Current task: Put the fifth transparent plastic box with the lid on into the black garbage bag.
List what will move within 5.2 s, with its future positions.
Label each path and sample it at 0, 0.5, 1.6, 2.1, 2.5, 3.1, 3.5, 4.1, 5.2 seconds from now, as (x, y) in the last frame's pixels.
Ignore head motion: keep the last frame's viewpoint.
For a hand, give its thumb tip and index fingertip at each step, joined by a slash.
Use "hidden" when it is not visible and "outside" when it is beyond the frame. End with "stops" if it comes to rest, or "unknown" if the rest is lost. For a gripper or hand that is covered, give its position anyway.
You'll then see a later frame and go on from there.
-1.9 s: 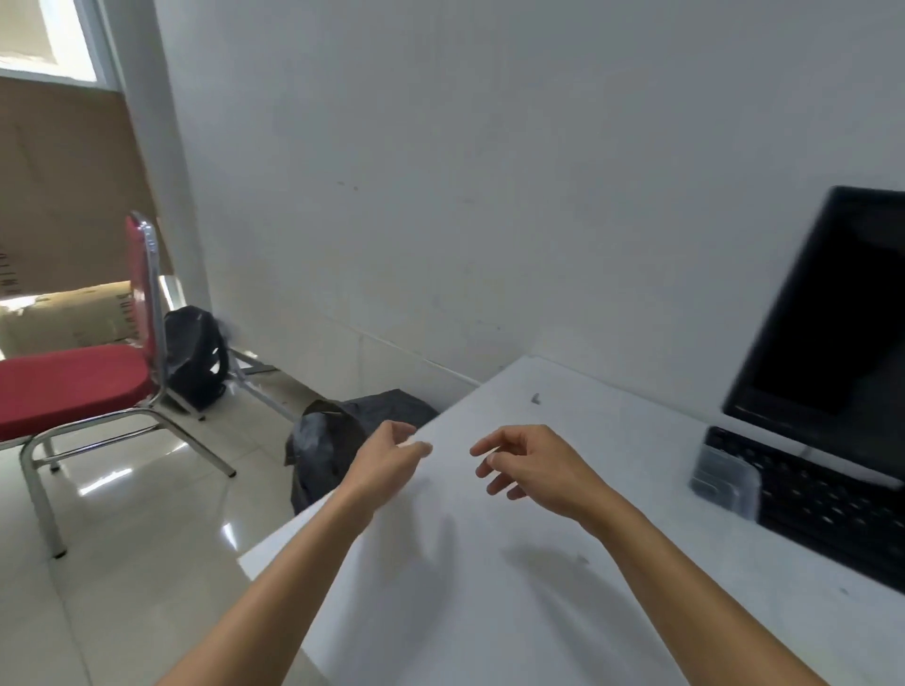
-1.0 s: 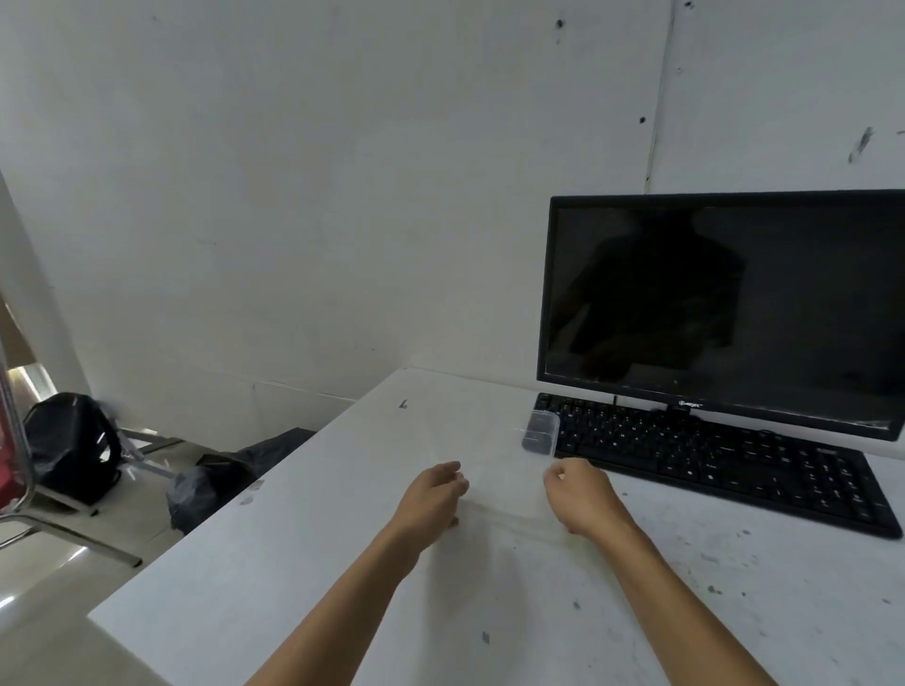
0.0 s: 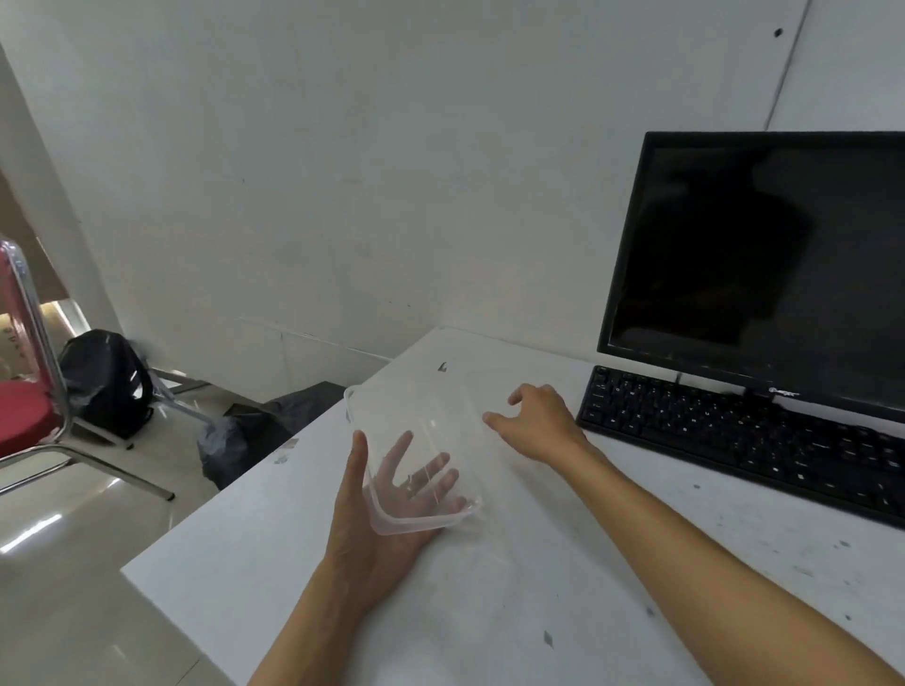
transparent plastic box: (412, 460) (412, 455) (392, 512) (394, 517) (392, 496) (441, 468) (449, 537) (310, 519) (279, 438)
transparent plastic lid: (512, 431) (512, 433) (396, 494) (399, 499) (391, 483) (440, 456) (450, 527) (314, 509) (281, 429)
black garbage bag: (257, 431) (257, 431) (257, 431) (257, 431) (257, 431) (257, 431) (257, 431) (257, 431) (261, 466)
left hand: (372, 427)/(424, 430) (371, 423)/(428, 424) (352, 519)/(400, 439) (406, 501)/(416, 453) (351, 493)/(410, 463) (438, 517)/(455, 532) (420, 515)/(442, 515) (226, 465)/(284, 472) (200, 407)/(226, 415)
right hand: (484, 412)/(512, 400) (470, 420)/(523, 396) (393, 550)/(427, 454) (378, 550)/(430, 454) (444, 489)/(457, 457) (497, 470)/(478, 488) (480, 466)/(457, 507) (360, 529)/(359, 520) (306, 407)/(310, 409)

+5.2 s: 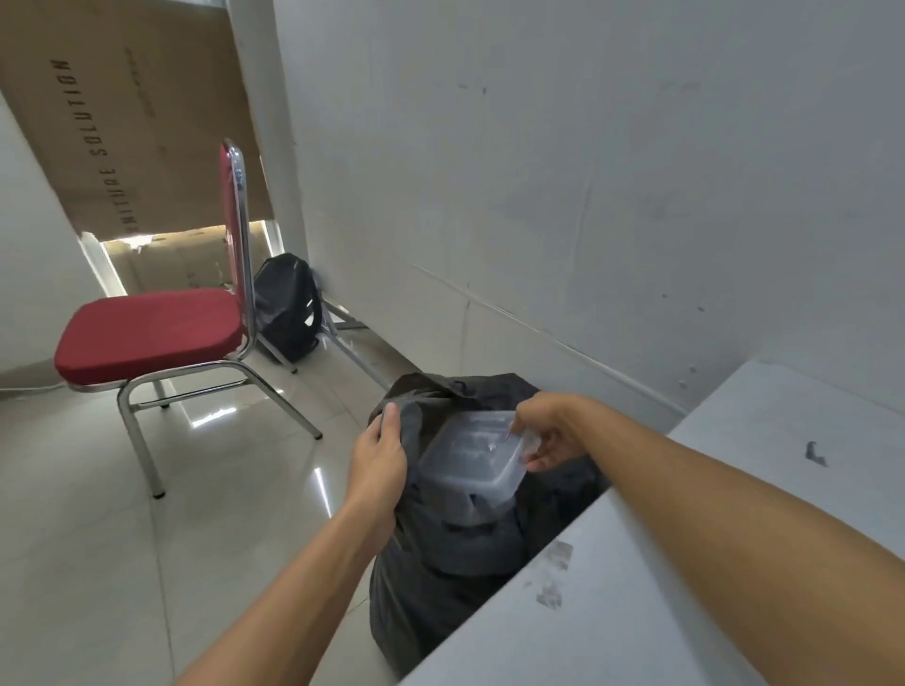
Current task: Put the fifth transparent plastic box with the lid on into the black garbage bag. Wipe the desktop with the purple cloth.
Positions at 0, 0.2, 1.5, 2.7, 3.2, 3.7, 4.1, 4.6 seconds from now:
transparent plastic box: (475, 467) (478, 448) hidden hidden hidden hidden hidden hidden
transparent plastic lid: (478, 451) (478, 416) hidden hidden hidden hidden hidden hidden
black garbage bag: (460, 523) (459, 517) (495, 640) stops

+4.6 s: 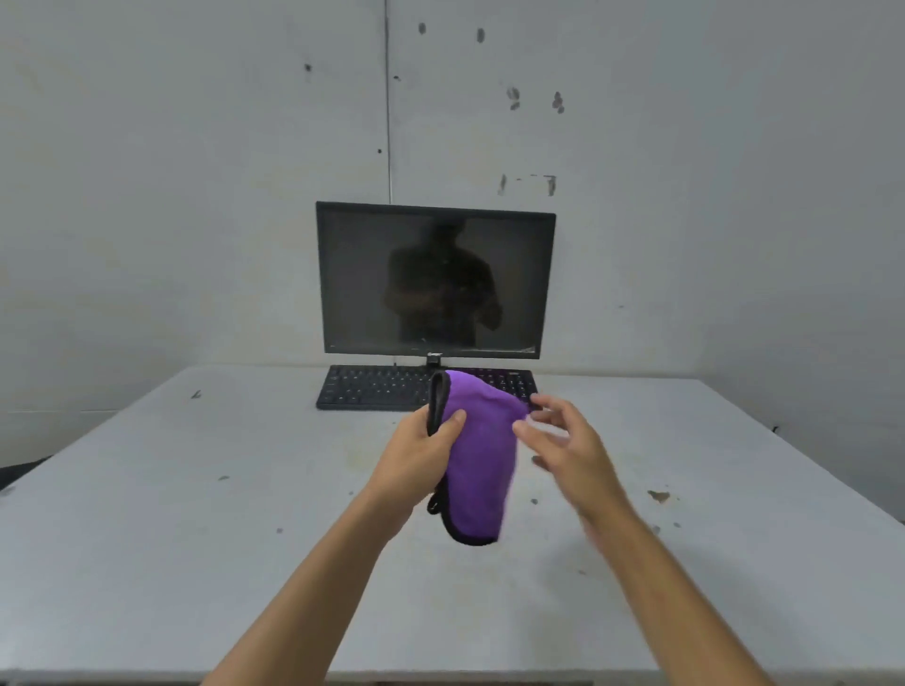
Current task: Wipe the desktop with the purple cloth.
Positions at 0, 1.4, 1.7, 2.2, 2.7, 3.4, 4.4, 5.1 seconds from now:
purple and grey cloth: (477, 455) (429, 472) (412, 454) (373, 453) (294, 502) (371, 464) (360, 470) (374, 506)
left hand: (463, 407)/(478, 417) (400, 427)/(416, 445) (351, 390)/(377, 394) (279, 310)/(305, 318) (256, 371)/(272, 397) (281, 422)/(262, 445) (358, 438)/(373, 423) (346, 471)/(358, 467)
right hand: (512, 423)/(525, 398) (453, 475)/(433, 456) (442, 437)/(431, 447) (432, 420)/(436, 418) (410, 497)/(401, 493) (458, 412)/(459, 425) (377, 434)/(375, 381) (403, 456)/(406, 443)

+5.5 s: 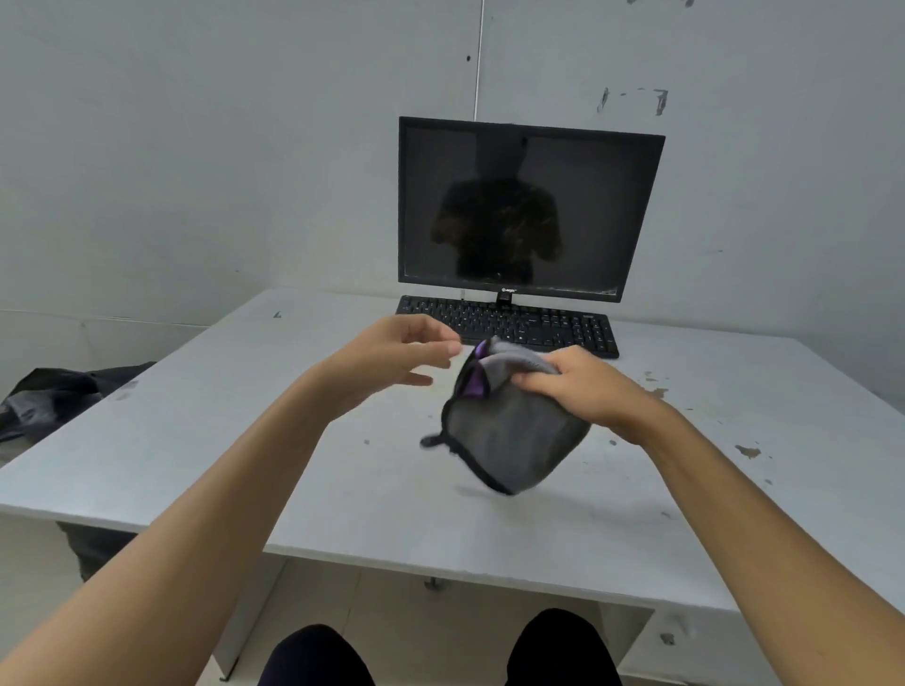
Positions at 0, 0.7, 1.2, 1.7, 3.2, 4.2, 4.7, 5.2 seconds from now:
purple and grey cloth: (509, 417) (433, 473) (424, 378) (452, 448) (467, 425) (533, 407) (632, 517) (642, 407)
left hand: (459, 350)/(459, 350) (381, 398)/(386, 395) (396, 409)/(384, 378) (401, 417)/(395, 397) (440, 433)/(425, 401) (457, 468)/(456, 428) (539, 453)/(526, 416) (553, 451)/(544, 415)
right hand: (510, 375)/(517, 398) (402, 492)/(398, 446) (392, 388)/(398, 360) (423, 466)/(418, 421) (432, 437)/(429, 407) (505, 412)/(502, 383) (618, 535)/(594, 479) (613, 409)/(613, 384)

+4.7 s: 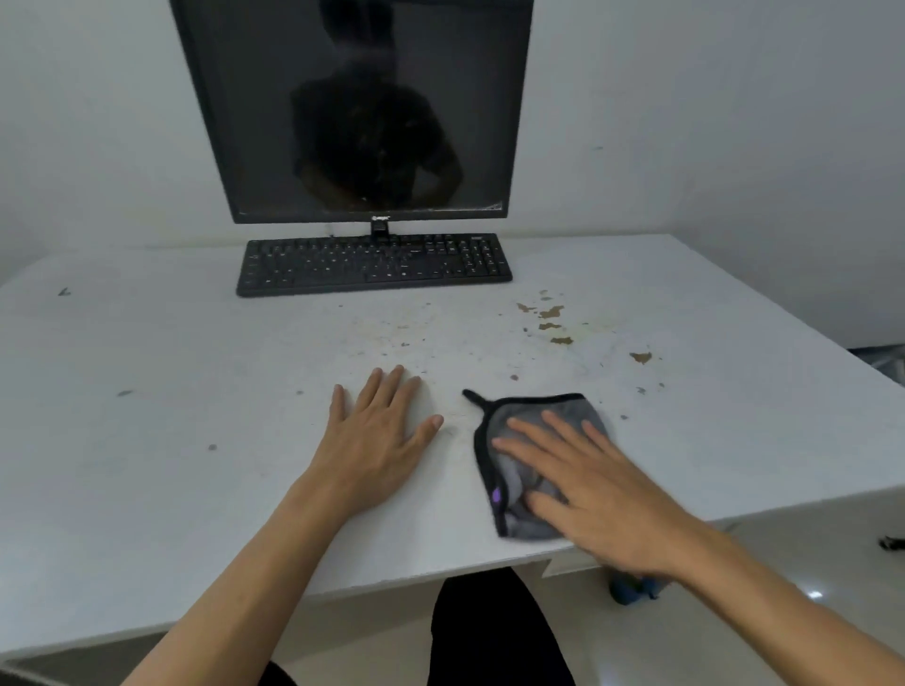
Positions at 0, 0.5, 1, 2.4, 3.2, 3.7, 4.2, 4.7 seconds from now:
purple and grey cloth: (542, 463) (541, 332) (606, 438) (641, 327) (687, 347) (533, 335) (635, 347) (532, 405)
left hand: (434, 413)/(416, 370) (451, 406)/(437, 363) (468, 394)/(458, 358) (498, 370)/(490, 339) (505, 370)/(489, 342) (486, 370)/(483, 344) (483, 373)/(484, 352) (456, 374)/(449, 344)
right hand: (529, 485)/(498, 429) (511, 341)/(509, 312) (601, 457)/(566, 414) (614, 327)/(619, 303) (675, 350)/(655, 342) (514, 350)/(486, 318) (611, 349)/(599, 318) (519, 427)/(480, 381)

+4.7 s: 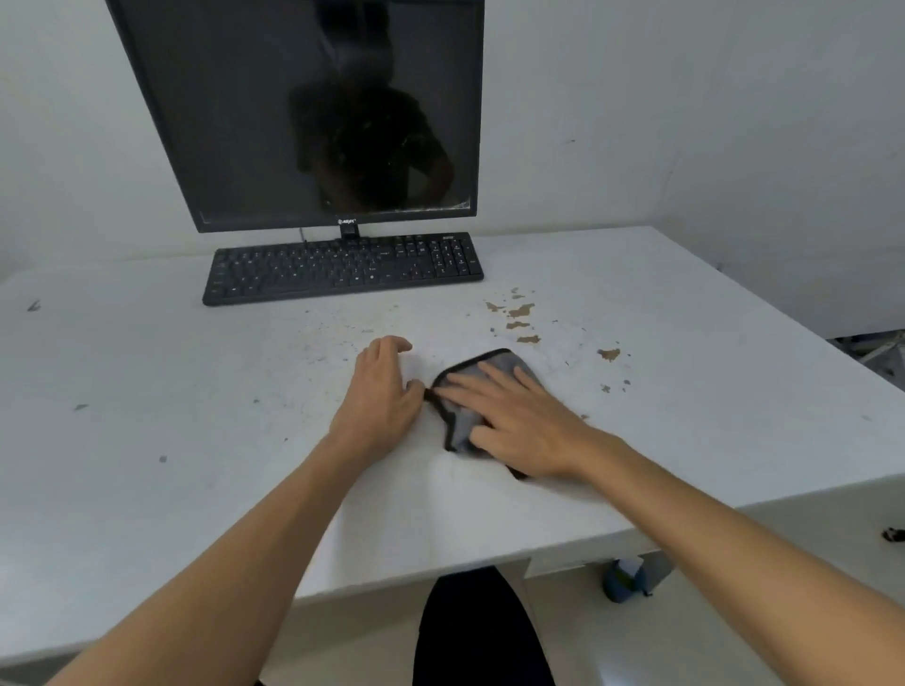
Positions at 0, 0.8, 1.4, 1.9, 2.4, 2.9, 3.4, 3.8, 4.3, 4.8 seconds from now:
purple and grey cloth: (489, 407) (367, 435) (244, 384) (409, 381) (319, 407) (495, 427) (565, 365) (492, 320) (591, 366) (638, 324)
left hand: (413, 378)/(407, 347) (287, 416)/(281, 384) (209, 423)/(198, 384) (227, 440)/(219, 395) (224, 453)/(245, 392) (297, 451)/(303, 390) (437, 412)/(429, 366) (456, 398)/(446, 356) (487, 383)/(479, 352) (502, 361)/(496, 336)
right hand: (475, 431)/(437, 385) (351, 460)/(311, 418) (208, 408)/(190, 372) (387, 388)/(371, 352) (280, 417)/(271, 377) (467, 431)/(451, 383) (540, 361)/(530, 332) (468, 318)/(460, 299) (582, 371)/(549, 340) (615, 321)/(605, 298)

